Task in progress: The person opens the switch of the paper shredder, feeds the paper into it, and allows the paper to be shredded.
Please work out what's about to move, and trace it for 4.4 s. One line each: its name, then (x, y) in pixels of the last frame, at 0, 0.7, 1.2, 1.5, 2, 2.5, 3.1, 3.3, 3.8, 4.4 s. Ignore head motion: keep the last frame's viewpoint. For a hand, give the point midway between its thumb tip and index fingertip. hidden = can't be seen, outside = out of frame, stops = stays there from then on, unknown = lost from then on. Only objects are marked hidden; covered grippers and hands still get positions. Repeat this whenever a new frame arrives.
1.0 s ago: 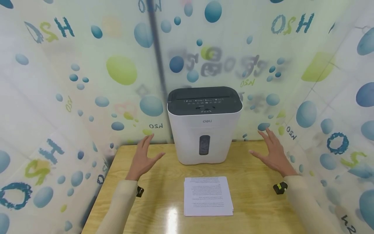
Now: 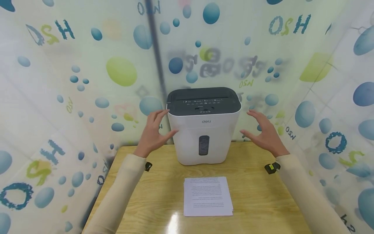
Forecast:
left hand: (170, 121) (191, 111) (198, 111) (202, 112) (202, 113) (201, 115) stops
right hand: (242, 122) (231, 114) (226, 113) stops

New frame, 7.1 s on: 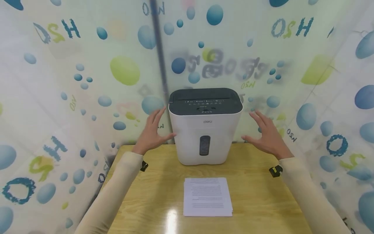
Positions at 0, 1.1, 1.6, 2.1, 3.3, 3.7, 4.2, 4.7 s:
left hand: (166, 122) (174, 168) (185, 185) (191, 198) (193, 203) (191, 199) (184, 189) (182, 186)
right hand: (244, 125) (230, 165) (220, 183) (211, 195) (215, 190) (218, 191) (220, 189) (221, 186)

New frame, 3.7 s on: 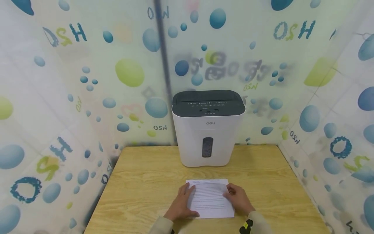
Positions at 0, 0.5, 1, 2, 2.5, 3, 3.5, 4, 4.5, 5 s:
white printed paper sheet: (209, 198) (208, 197) (208, 194) (209, 182) (211, 165) (211, 154) (211, 144) (212, 134) (211, 122) (210, 107)
left hand: (194, 200) (187, 190) (185, 187) (184, 170) (185, 157) (184, 147) (184, 135) (184, 125) (182, 114) (180, 98)
right hand: (221, 192) (222, 191) (223, 187) (227, 170) (229, 157) (232, 146) (234, 136) (237, 125) (236, 113) (236, 96)

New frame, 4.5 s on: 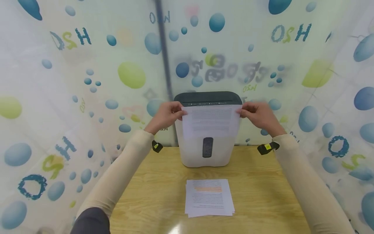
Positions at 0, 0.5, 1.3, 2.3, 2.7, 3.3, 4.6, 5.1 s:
white printed paper sheet: (210, 122) (210, 107) (210, 89) (208, 88) (207, 89) (208, 91) (208, 96) (207, 99)
left hand: (183, 114) (181, 99) (181, 81) (182, 79) (182, 81) (183, 85) (185, 94) (191, 88)
right hand: (235, 113) (235, 97) (234, 79) (230, 79) (229, 81) (229, 86) (226, 92) (222, 89)

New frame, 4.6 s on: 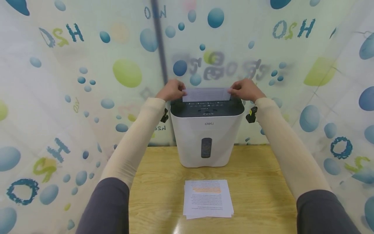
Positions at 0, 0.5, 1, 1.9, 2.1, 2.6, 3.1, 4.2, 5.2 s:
left hand: (183, 93) (189, 87) (185, 82) (173, 110) (171, 118) (171, 144) (178, 163) (196, 197) (196, 205)
right hand: (226, 91) (221, 88) (224, 85) (242, 111) (246, 119) (245, 138) (237, 158) (213, 193) (212, 198)

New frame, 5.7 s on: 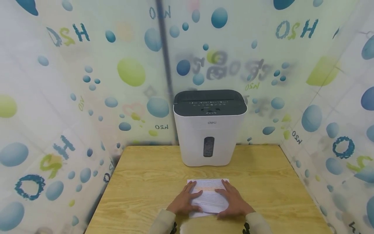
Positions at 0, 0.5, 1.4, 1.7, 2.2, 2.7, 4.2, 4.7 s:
paper sheet with orange highlighting: (209, 196) (209, 190) (208, 180) (209, 180) (209, 179) (211, 167) (212, 135) (214, 125)
left hand: (199, 200) (195, 192) (189, 182) (189, 177) (186, 171) (188, 160) (184, 130) (186, 119)
right hand: (213, 203) (219, 190) (222, 179) (223, 175) (224, 169) (227, 160) (233, 129) (236, 119)

